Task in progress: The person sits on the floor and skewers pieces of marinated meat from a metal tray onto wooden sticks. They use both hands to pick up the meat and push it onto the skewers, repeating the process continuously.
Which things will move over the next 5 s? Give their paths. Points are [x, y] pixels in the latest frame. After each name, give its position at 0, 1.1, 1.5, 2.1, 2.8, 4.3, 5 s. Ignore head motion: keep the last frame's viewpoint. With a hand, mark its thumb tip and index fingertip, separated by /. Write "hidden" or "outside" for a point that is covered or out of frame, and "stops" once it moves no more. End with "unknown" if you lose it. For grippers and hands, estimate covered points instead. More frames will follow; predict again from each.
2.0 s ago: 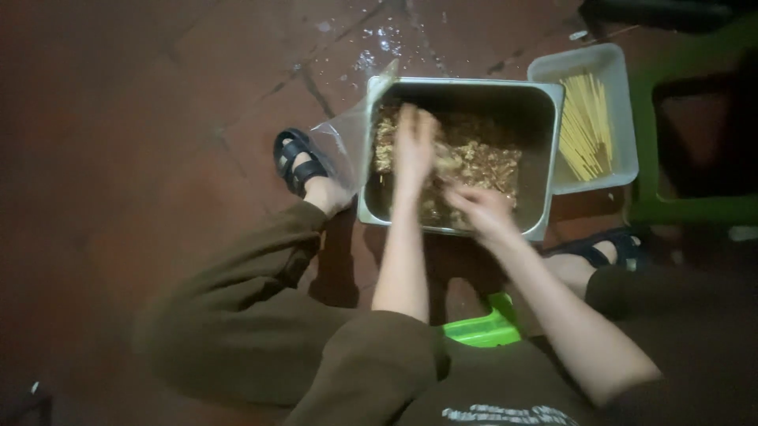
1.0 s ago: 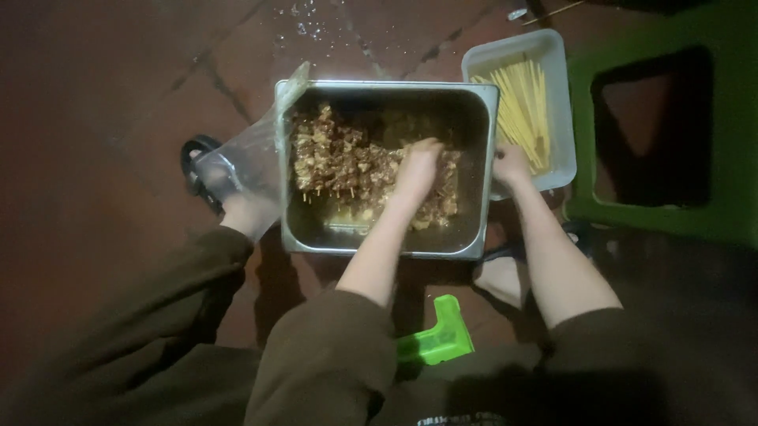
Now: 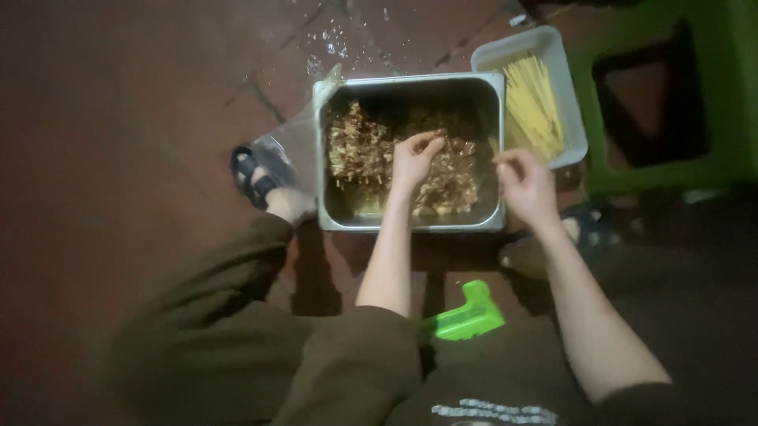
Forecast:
wooden skewer: [493, 144] [472, 149] [467, 152] [474, 149] [474, 146] stops
marinated meat piece: [441, 140] [461, 133] [446, 127] [455, 123] [456, 125] stops
left hand: [442, 141]/[436, 134] [467, 144]/[456, 103] [437, 128]/[435, 127] [455, 121]/[441, 105] [438, 121]/[442, 105] [435, 112]/[440, 91] [455, 114]/[453, 103]

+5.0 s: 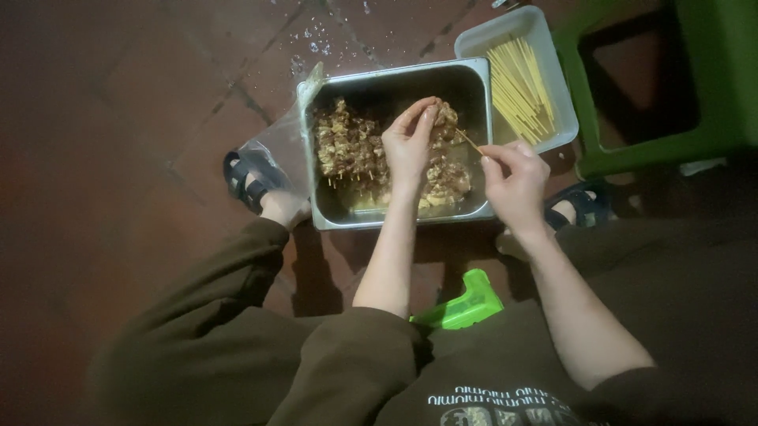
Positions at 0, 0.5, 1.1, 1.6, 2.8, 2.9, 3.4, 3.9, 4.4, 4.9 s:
wooden skewer: [462, 135] [461, 136] [464, 140] [458, 140] [471, 122] [465, 119] [470, 136] [454, 163] [459, 175] [458, 166]
marinated meat piece: [443, 118] [444, 119] [453, 120] [445, 120] [483, 144] [476, 140] [475, 150] [463, 173] hidden hidden
marinated meat piece: hidden hidden hidden hidden hidden hidden hidden [418, 137] [434, 148] [437, 141]
left hand: [436, 109]/[433, 98] [435, 111]/[430, 104] [443, 116]/[440, 107] [415, 108]/[429, 108] [484, 134]/[476, 127] [482, 133]/[469, 123] [437, 150]/[431, 156] [423, 141]/[416, 121] [434, 142]/[430, 132] [437, 142]/[436, 132]
right hand: [486, 157]/[482, 151] [484, 157]/[481, 153] [477, 163]/[477, 157] [474, 161]/[473, 156] [478, 156]/[481, 155] [471, 154]/[473, 156] [473, 167]/[479, 164] [467, 189]/[469, 182] [467, 196]/[461, 196] [460, 187]/[461, 188]

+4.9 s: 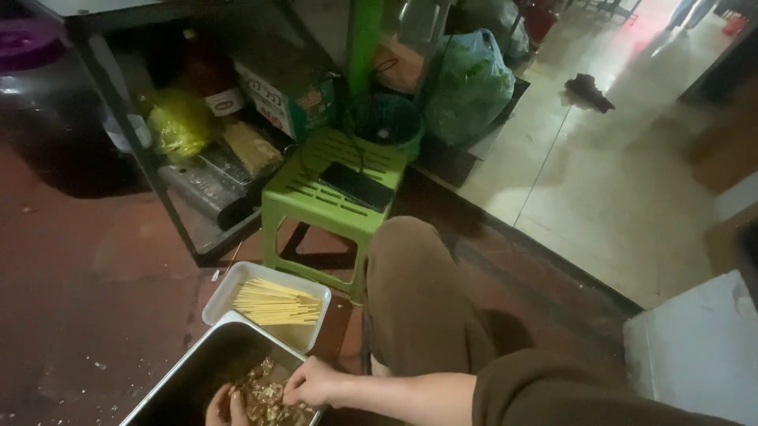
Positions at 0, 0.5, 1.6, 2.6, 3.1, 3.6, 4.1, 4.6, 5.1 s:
wooden skewer: [267, 391] [261, 403] [255, 410] [236, 397] [240, 387] [263, 358] [259, 364] [259, 379] [250, 407]
marinated meat piece: hidden hidden [270, 403] [256, 399] [264, 390] [280, 364] [277, 369] [278, 380] [265, 403]
marinated meat piece: [236, 393] hidden [215, 416] [241, 395] [252, 384] [267, 358] [264, 364] [264, 378] [254, 404]
marinated meat piece: hidden hidden hidden hidden hidden hidden hidden [244, 416] [203, 413]
right hand: [283, 401]/[284, 401] [290, 398]/[289, 401] [285, 402]/[281, 399] [269, 402]/[268, 393] [272, 398]/[272, 388] [291, 373]/[295, 363] [289, 377]/[291, 368] [291, 385]/[288, 377] [282, 406]/[277, 398]

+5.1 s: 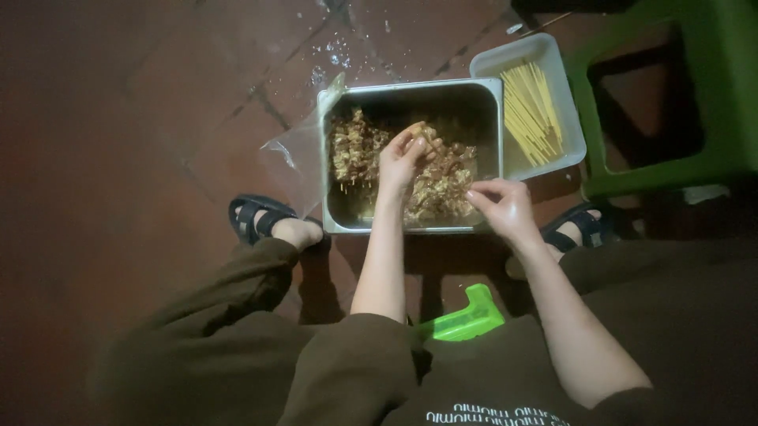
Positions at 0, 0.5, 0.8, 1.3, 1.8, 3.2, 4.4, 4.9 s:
wooden skewer: [450, 169] [450, 170] [449, 169] [445, 171] [442, 177] [439, 177] [448, 152] [470, 159]
marinated meat piece: [461, 179] [462, 179] [459, 179] [456, 184] [455, 185] [449, 188] [459, 172] [478, 172]
marinated meat piece: [423, 135] [420, 135] [420, 132] [428, 145] [412, 145] [419, 148] [451, 148] [470, 150]
left hand: [422, 138]/[418, 123] [413, 137]/[414, 124] [420, 143]/[422, 125] [424, 160]/[436, 131] [404, 142]/[404, 139] [421, 149]/[425, 141] [458, 155]/[446, 135] [439, 161]/[439, 154]
right hand: [467, 195]/[470, 186] [471, 194]/[472, 185] [469, 195]/[472, 186] [460, 196]/[462, 192] [464, 200]/[466, 192] [456, 201]/[457, 196] [463, 184]/[464, 181] [482, 187]/[480, 185]

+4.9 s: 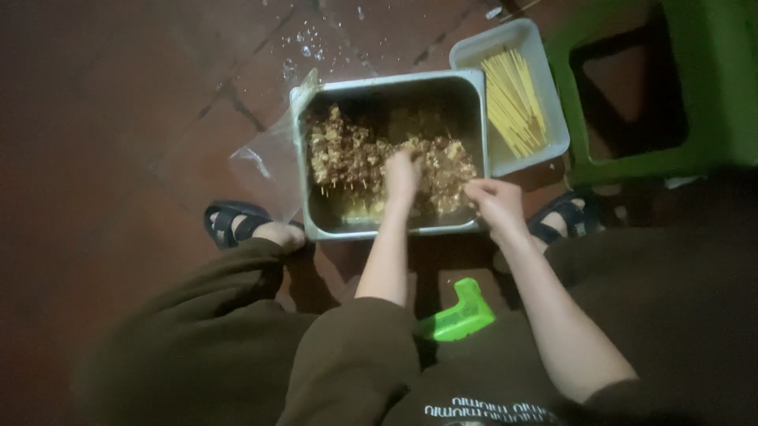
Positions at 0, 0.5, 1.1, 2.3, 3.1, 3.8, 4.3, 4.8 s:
wooden skewer: [455, 160] [463, 152] [429, 174] [429, 173] [427, 173] [424, 176] [430, 175] [424, 162]
marinated meat piece: [464, 173] [472, 167] [442, 184] [447, 184] [443, 185] [439, 187] [441, 187] [437, 180]
marinated meat piece: [455, 150] [461, 145] [424, 169] [427, 168] hidden hidden hidden hidden
marinated meat piece: hidden hidden [404, 147] [400, 146] [397, 143] [396, 144] [413, 151] [424, 155]
left hand: [423, 159]/[423, 152] [428, 171]/[428, 169] [396, 148]/[393, 134] [392, 139]/[392, 136] [387, 138]/[383, 126] [383, 135]/[386, 131] [397, 143]/[399, 139] [411, 141]/[414, 136]
right hand: [469, 189]/[466, 186] [475, 182]/[478, 177] [456, 198]/[453, 193] [459, 199]/[458, 192] [452, 201]/[452, 194] [450, 202]/[446, 197] [448, 199]/[447, 194] [444, 194]/[444, 189]

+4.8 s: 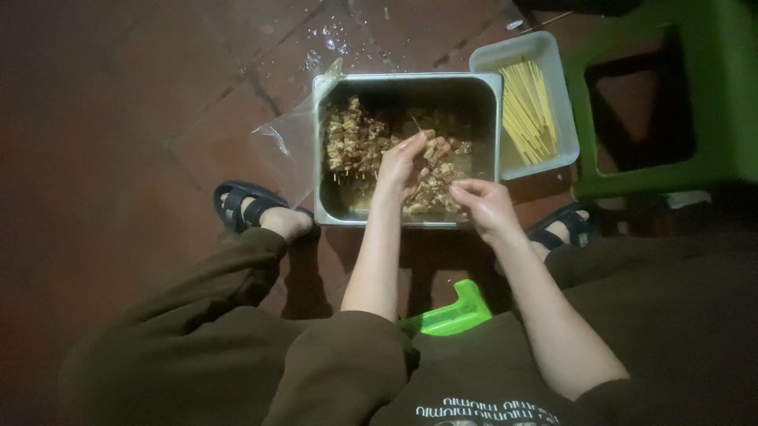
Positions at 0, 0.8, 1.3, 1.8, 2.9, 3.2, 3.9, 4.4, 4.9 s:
wooden skewer: [435, 154] [437, 154] [462, 160] [470, 149] [430, 167] [429, 166] [435, 162] stops
marinated meat piece: [445, 173] [460, 174] [468, 175] [477, 164] [445, 181] [444, 181] [451, 177] [457, 174] [459, 174]
marinated meat piece: hidden hidden [431, 143] [440, 136] [397, 122] [394, 120] [399, 124] [391, 122] [400, 129]
left hand: [424, 133]/[427, 129] [440, 156]/[432, 144] [439, 142]/[442, 151] [435, 131]/[432, 131] [397, 124]/[398, 114] [402, 126]/[395, 112] [407, 126]/[401, 120] [399, 122]/[395, 120] [397, 134]/[393, 132]
right hand: [451, 186]/[452, 182] [446, 182]/[451, 181] [469, 186]/[470, 187] [479, 181]/[481, 180] [452, 193]/[454, 191] [451, 194]/[454, 193] [458, 190]/[457, 188] [472, 188]/[469, 183] [471, 188]/[467, 184]

